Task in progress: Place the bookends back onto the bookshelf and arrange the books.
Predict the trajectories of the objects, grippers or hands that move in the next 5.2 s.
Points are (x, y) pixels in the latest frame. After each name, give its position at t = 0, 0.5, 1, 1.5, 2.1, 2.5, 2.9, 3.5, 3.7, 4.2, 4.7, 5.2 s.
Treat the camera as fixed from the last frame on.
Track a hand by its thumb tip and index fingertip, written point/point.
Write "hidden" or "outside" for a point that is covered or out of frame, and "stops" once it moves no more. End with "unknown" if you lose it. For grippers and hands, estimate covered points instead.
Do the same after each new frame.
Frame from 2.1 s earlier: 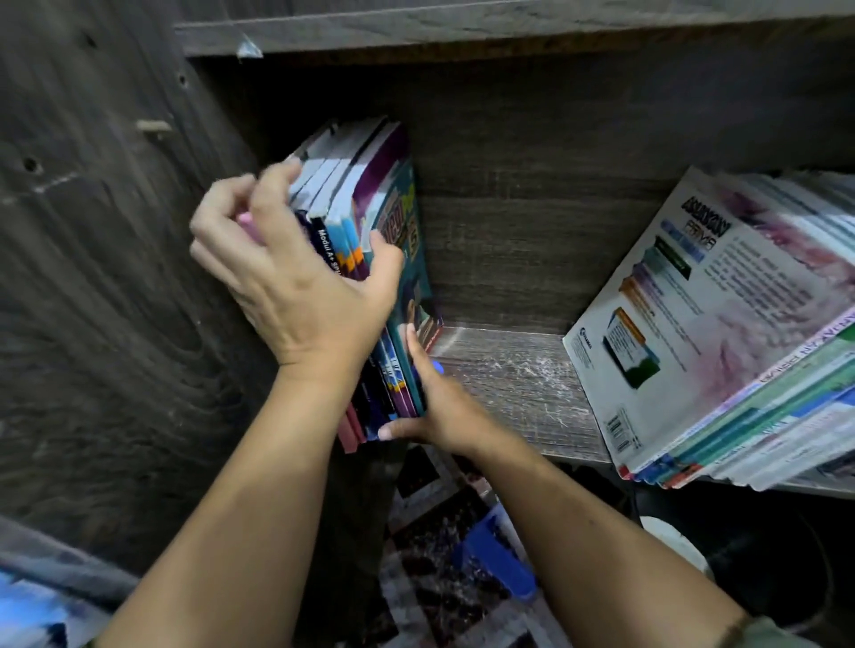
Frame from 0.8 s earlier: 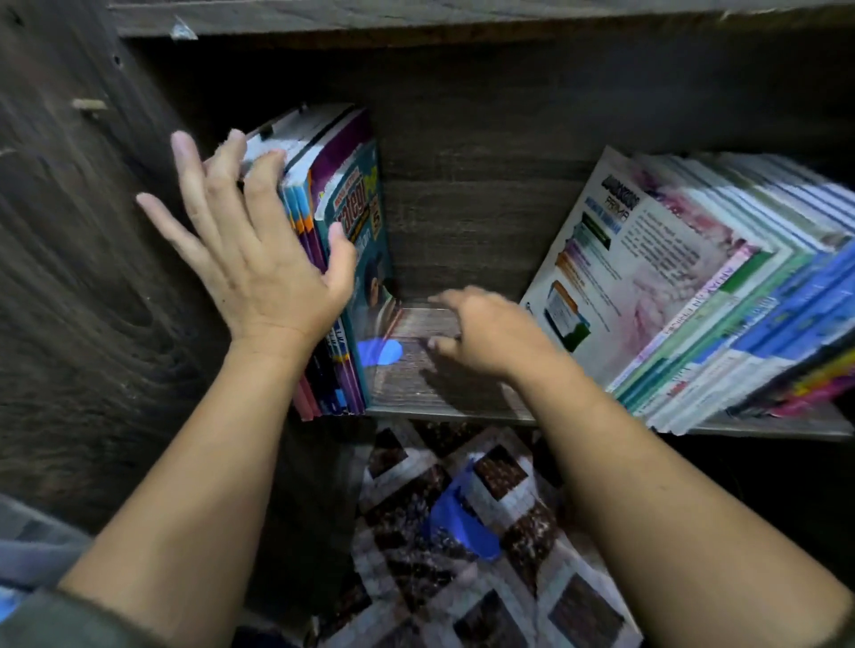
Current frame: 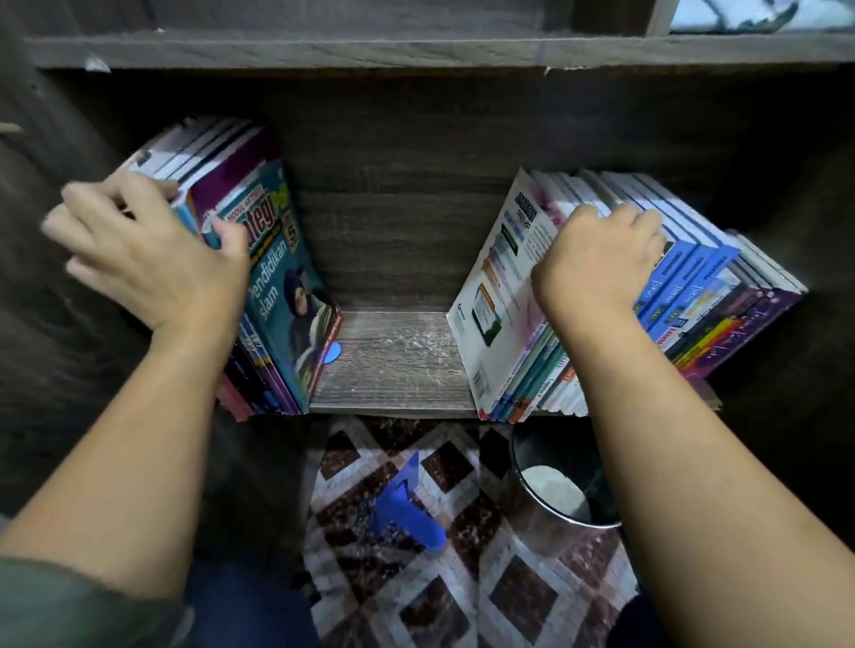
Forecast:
bunch of white and green workbooks: (524, 301) (496, 268) (325, 247) (260, 278) (248, 277) (259, 272) stops
bunch of books with black Hot Tips cover: (608, 314) (608, 314) (608, 314) (608, 314) (608, 314) (608, 314) (570, 302) (558, 286) (551, 272) (343, 253) (319, 281) (320, 279)
left hand: (202, 219)/(147, 198) (224, 226)/(162, 187) (218, 221)/(181, 184) (157, 220)/(154, 185) (238, 242)/(150, 179) (301, 273)/(269, 224) (289, 270)/(267, 224) (288, 265)/(270, 221) (270, 252)/(264, 216) (251, 270)/(219, 223) (242, 282)/(214, 227) (266, 291)/(231, 229)
right hand: (578, 247)/(597, 227) (471, 258)/(561, 223) (315, 244)/(359, 230) (253, 368)/(298, 242) (287, 373)/(294, 252) (382, 314)/(383, 272) (562, 263)/(602, 207) (555, 253)/(641, 182) (530, 257)/(579, 248) (331, 249)/(374, 228) (314, 366)/(352, 265) (312, 349)/(353, 260)

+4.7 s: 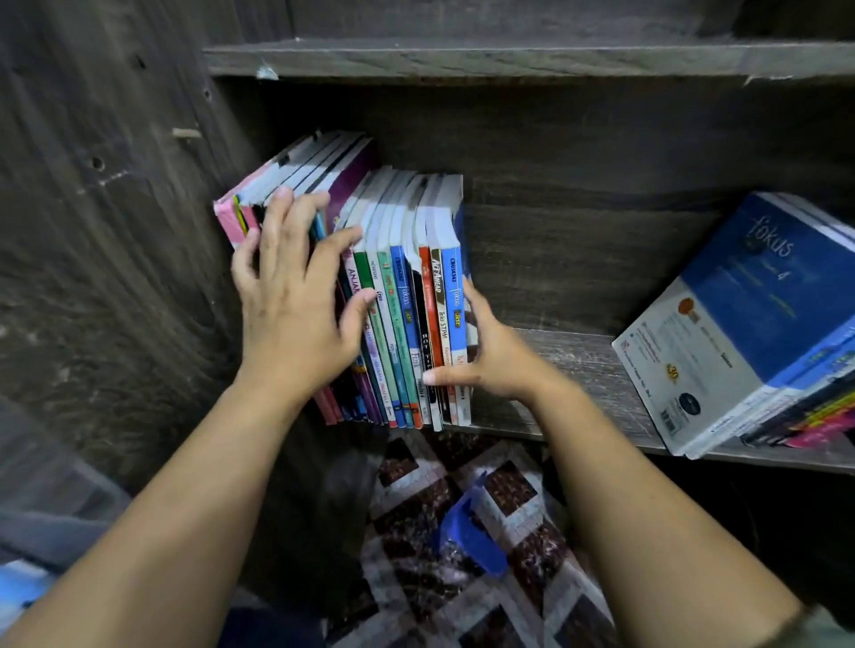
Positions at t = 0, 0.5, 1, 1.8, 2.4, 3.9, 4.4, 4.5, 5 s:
bunch of books with black Hot Tips cover: (441, 294) (441, 292) (458, 288) stops
bunch of blue Fokus books: (748, 321) (748, 321) (748, 321) (744, 324) (733, 326) (469, 298) (463, 293) stops
bunch of small colorful books: (808, 414) (808, 414) (808, 414) (808, 414) (808, 414) (808, 414) (808, 414) (808, 414) (801, 349)
left hand: (366, 290)/(345, 234) (386, 300)/(361, 236) (411, 301)/(402, 238) (432, 279)/(415, 233) (449, 292)/(425, 222) (434, 307)/(421, 226) (485, 312)/(453, 231) (506, 312)/(454, 229) (495, 297)/(450, 231)
right hand: (421, 381)/(459, 277) (415, 362)/(459, 272) (465, 330)/(463, 254) (766, 300)/(822, 239) (782, 267)/outside (458, 378)/(493, 268) (574, 317)/(584, 271) (632, 304)/(649, 261) (793, 317)/outside

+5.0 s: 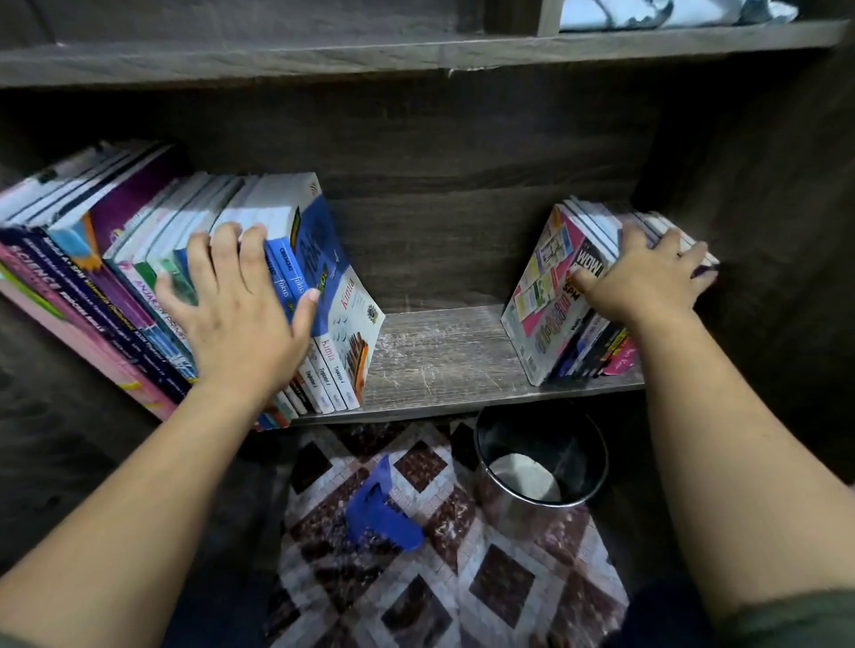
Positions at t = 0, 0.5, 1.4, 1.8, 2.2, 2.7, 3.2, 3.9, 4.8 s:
bunch of small colorful books: (572, 294) (549, 282) (518, 275) (395, 279) (349, 295) (360, 291) (363, 287) (364, 293) (367, 296)
thick purple novel with thin gray book: (668, 274) (668, 274) (668, 274) (668, 274) (668, 274) (668, 274) (668, 274) (668, 274) (539, 280)
left hand: (311, 289)/(248, 231) (306, 291)/(248, 230) (302, 298)/(250, 230) (297, 301)/(251, 229) (285, 320)/(246, 234) (317, 342)/(254, 241) (343, 317)/(252, 238) (344, 313)/(247, 223) (331, 285)/(291, 226)
right hand: (575, 268)/(637, 219) (535, 273)/(596, 223) (507, 276)/(558, 248) (386, 281)/(432, 248) (334, 356)/(402, 272) (357, 377)/(392, 304) (363, 366)/(399, 303) (396, 343)/(409, 301) (543, 262)/(575, 216)

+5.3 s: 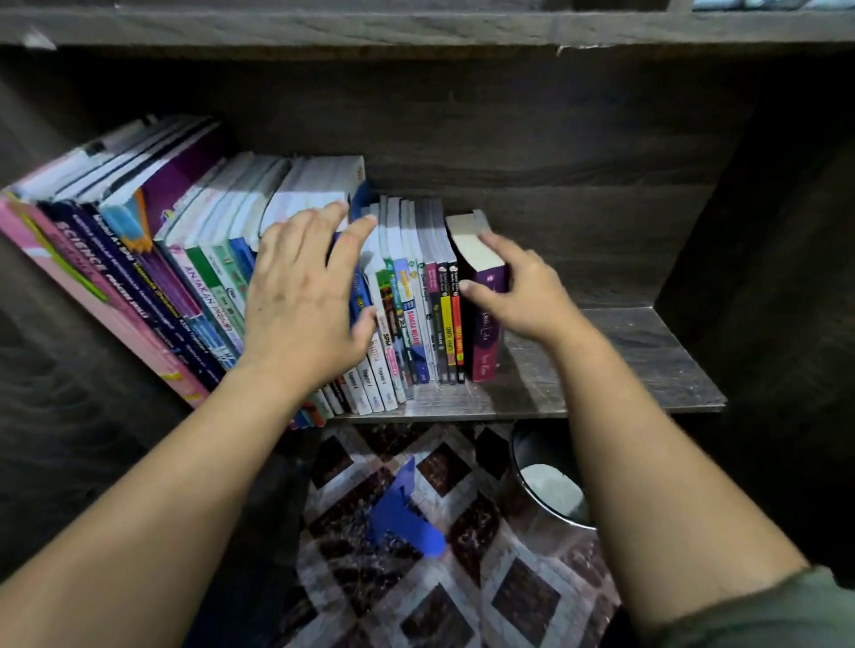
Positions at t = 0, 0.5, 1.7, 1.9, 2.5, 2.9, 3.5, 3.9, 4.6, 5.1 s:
blue metal bookend: (402, 513) (402, 513) (405, 466) (427, 533) (464, 540) (540, 455) (557, 363) (556, 363) (561, 348) (526, 329)
left hand: (369, 309)/(354, 219) (371, 311)/(355, 217) (377, 307)/(336, 223) (376, 306)/(343, 216) (388, 321)/(352, 209) (397, 311)/(351, 216) (430, 287)/(376, 224) (456, 272)/(407, 235) (533, 263)/(415, 230) (530, 261)/(414, 228)
right hand: (461, 289)/(485, 229) (478, 379)/(484, 369) (423, 513)/(425, 513) (449, 535)/(448, 530) (477, 508)/(462, 485) (546, 385)/(543, 365) (598, 317)/(595, 287) (593, 336)/(604, 273) (594, 345)/(604, 281) (544, 342)/(546, 289)

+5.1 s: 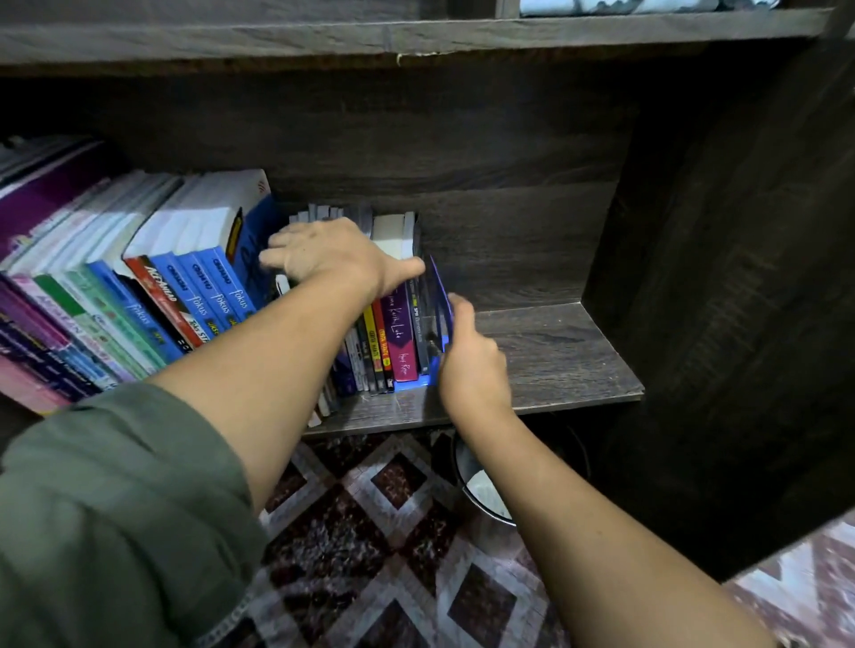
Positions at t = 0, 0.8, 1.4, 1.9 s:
blue metal bookend: (436, 334) (417, 340) (412, 347) (405, 355)
left hand: (432, 265)/(316, 239) (299, 313)/(315, 233) (326, 331)/(247, 242) (350, 384)/(315, 280)
right hand: (455, 345)/(453, 292) (406, 329)/(400, 285) (381, 318)/(384, 244) (397, 381)/(392, 300)

